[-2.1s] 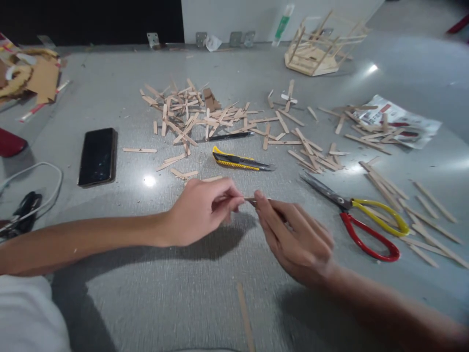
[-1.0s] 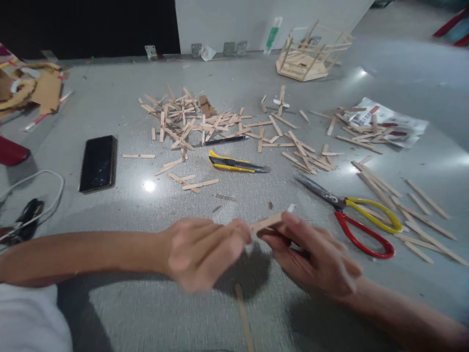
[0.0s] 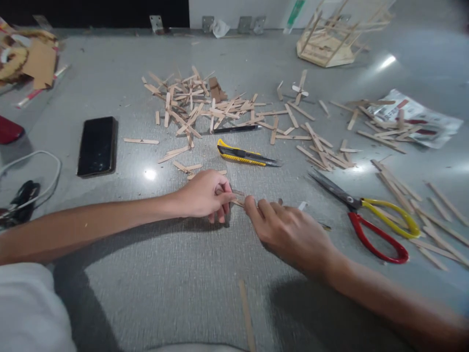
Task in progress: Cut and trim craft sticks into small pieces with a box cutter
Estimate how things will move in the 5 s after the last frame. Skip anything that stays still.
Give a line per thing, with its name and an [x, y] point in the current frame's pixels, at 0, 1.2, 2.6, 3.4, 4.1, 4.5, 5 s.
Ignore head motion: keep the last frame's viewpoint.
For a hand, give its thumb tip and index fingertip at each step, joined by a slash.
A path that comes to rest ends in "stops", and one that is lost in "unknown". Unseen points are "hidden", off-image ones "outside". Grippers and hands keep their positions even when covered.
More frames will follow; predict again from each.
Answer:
yellow and black box cutter: [246, 155] [246, 155] [328, 180] [303, 243] [296, 242] [286, 257] [295, 261]
wooden craft stick with a marked slot: [239, 200] [241, 203] [240, 204] [233, 211] stops
yellow pencil: [296, 214] [294, 195] [305, 191] stops
left hand: [237, 197]/[229, 205] [238, 197]/[229, 207] [244, 203]/[229, 208] [234, 204]/[223, 209] stops
right hand: [264, 208]/[252, 205] [265, 205]/[250, 207] [278, 180]/[294, 177] [260, 223]/[246, 213] [258, 224]/[242, 214] [243, 229]/[231, 219] [251, 228]/[231, 218]

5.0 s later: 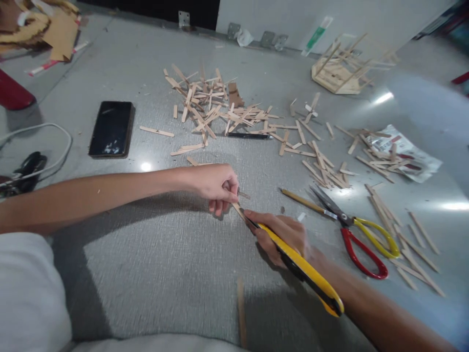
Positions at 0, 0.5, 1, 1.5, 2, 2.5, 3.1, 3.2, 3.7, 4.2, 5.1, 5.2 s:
yellow and black box cutter: [297, 264] [298, 258] [294, 253] [299, 252] [297, 250] [300, 245] [299, 245] [295, 255] [284, 261] [287, 276] [321, 253] [321, 252]
wooden craft stick with a marked slot: [240, 212] [239, 212] [239, 210] [239, 210] [239, 211] [239, 211] [239, 211] [238, 209] [291, 234] [301, 256] [245, 216] [244, 217]
left hand: [244, 207]/[229, 207] [245, 208]/[230, 207] [243, 207]/[230, 207] [243, 205]/[230, 207] [244, 207]/[231, 207] [248, 208]/[231, 207] [243, 205]/[230, 206] [244, 204]/[232, 207] [269, 251]/[262, 255] [261, 264]/[263, 279] [253, 214]/[233, 214] [250, 213]/[233, 214]
right hand: [257, 229]/[239, 217] [255, 225]/[238, 217] [253, 225]/[239, 215] [258, 224]/[246, 215] [254, 221]/[244, 216] [256, 218]/[244, 214] [252, 218]/[242, 214] [252, 224]/[238, 215] [265, 238]/[248, 251] [261, 256]/[253, 272] [257, 215]/[254, 222] [257, 216]/[254, 221]

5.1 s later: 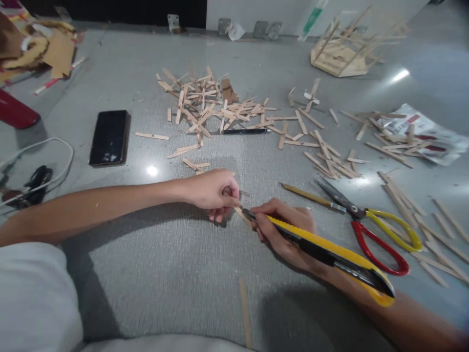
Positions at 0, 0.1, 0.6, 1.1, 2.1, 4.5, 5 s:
yellow and black box cutter: [322, 250] [322, 250] [317, 252] [314, 254] [281, 276] hidden [253, 208]
wooden craft stick with a marked slot: [243, 215] [243, 216] [242, 217] [241, 216] [252, 206] hidden hidden
left hand: [251, 212]/[232, 214] [248, 211]/[232, 214] [247, 208]/[233, 213] [248, 208]/[234, 212] [252, 199]/[240, 210] unknown
right hand: [255, 213]/[253, 220] [256, 214]/[253, 219] [253, 215]/[250, 219] [248, 212]/[258, 228] [249, 230]/[240, 224] unknown

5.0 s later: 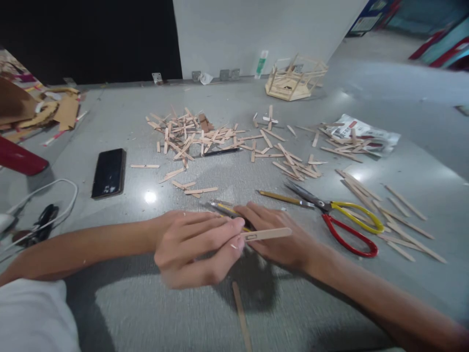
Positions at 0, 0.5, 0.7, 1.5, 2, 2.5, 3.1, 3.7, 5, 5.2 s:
yellow and black box cutter: [238, 217] [265, 174] [265, 173] [262, 189] [258, 210] [256, 216] stops
wooden craft stick with a marked slot: hidden [227, 212] [226, 211] [228, 212] [224, 203] stops
right hand: [245, 229]/[236, 220] [277, 177]/[276, 170] [287, 174]/[281, 168] [262, 194]/[251, 185] [251, 211]/[239, 205] [260, 216]/[233, 204] [251, 212]/[234, 200] [256, 214]/[238, 201] [252, 214]/[234, 204] [253, 215]/[232, 205]

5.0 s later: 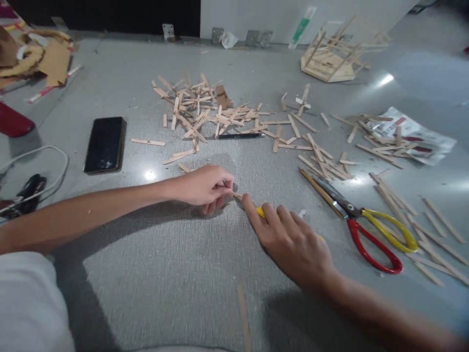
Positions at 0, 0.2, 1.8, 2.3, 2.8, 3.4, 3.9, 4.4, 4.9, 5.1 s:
yellow and black box cutter: [276, 217] [275, 216] [308, 230] [305, 219] [286, 218] [292, 225] [291, 224] [301, 226] [295, 221] [290, 219]
wooden craft stick with a marked slot: [237, 196] [237, 196] [278, 204] [264, 199] [246, 211] [242, 208] stops
left hand: [235, 194]/[225, 202] [235, 194]/[225, 202] [245, 219]/[248, 221] [246, 198]/[241, 215] [243, 202]/[226, 213] [231, 231]/[232, 201] [237, 233]/[234, 202] [233, 230]/[235, 203] [227, 232]/[233, 213] [227, 232]/[234, 208]
right hand: [269, 212]/[248, 197] [270, 213]/[246, 198] [269, 219]/[312, 207] [272, 219]/[271, 209] [271, 211]/[259, 206] [268, 217]/[255, 206] [269, 217]/[252, 206] [268, 215]/[256, 214] [276, 216]/[254, 207] [269, 215]/[253, 205]

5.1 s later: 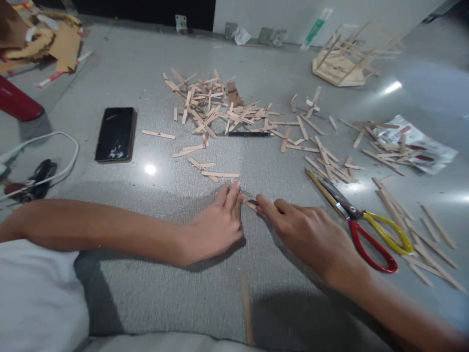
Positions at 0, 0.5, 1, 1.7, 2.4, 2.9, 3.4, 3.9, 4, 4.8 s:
yellow and black box cutter: [296, 217] [295, 219] [295, 218] [296, 220] [305, 228] [303, 223] [301, 225] [304, 223] [302, 217] [303, 224]
right hand: [275, 212]/[259, 202] [273, 214]/[258, 203] [271, 213]/[257, 204] [275, 215]/[259, 205] [278, 215]/[260, 204] [278, 213]/[260, 204] [271, 211]/[260, 208] [284, 214]/[263, 208] [286, 213]/[264, 204] [274, 211]/[261, 206]

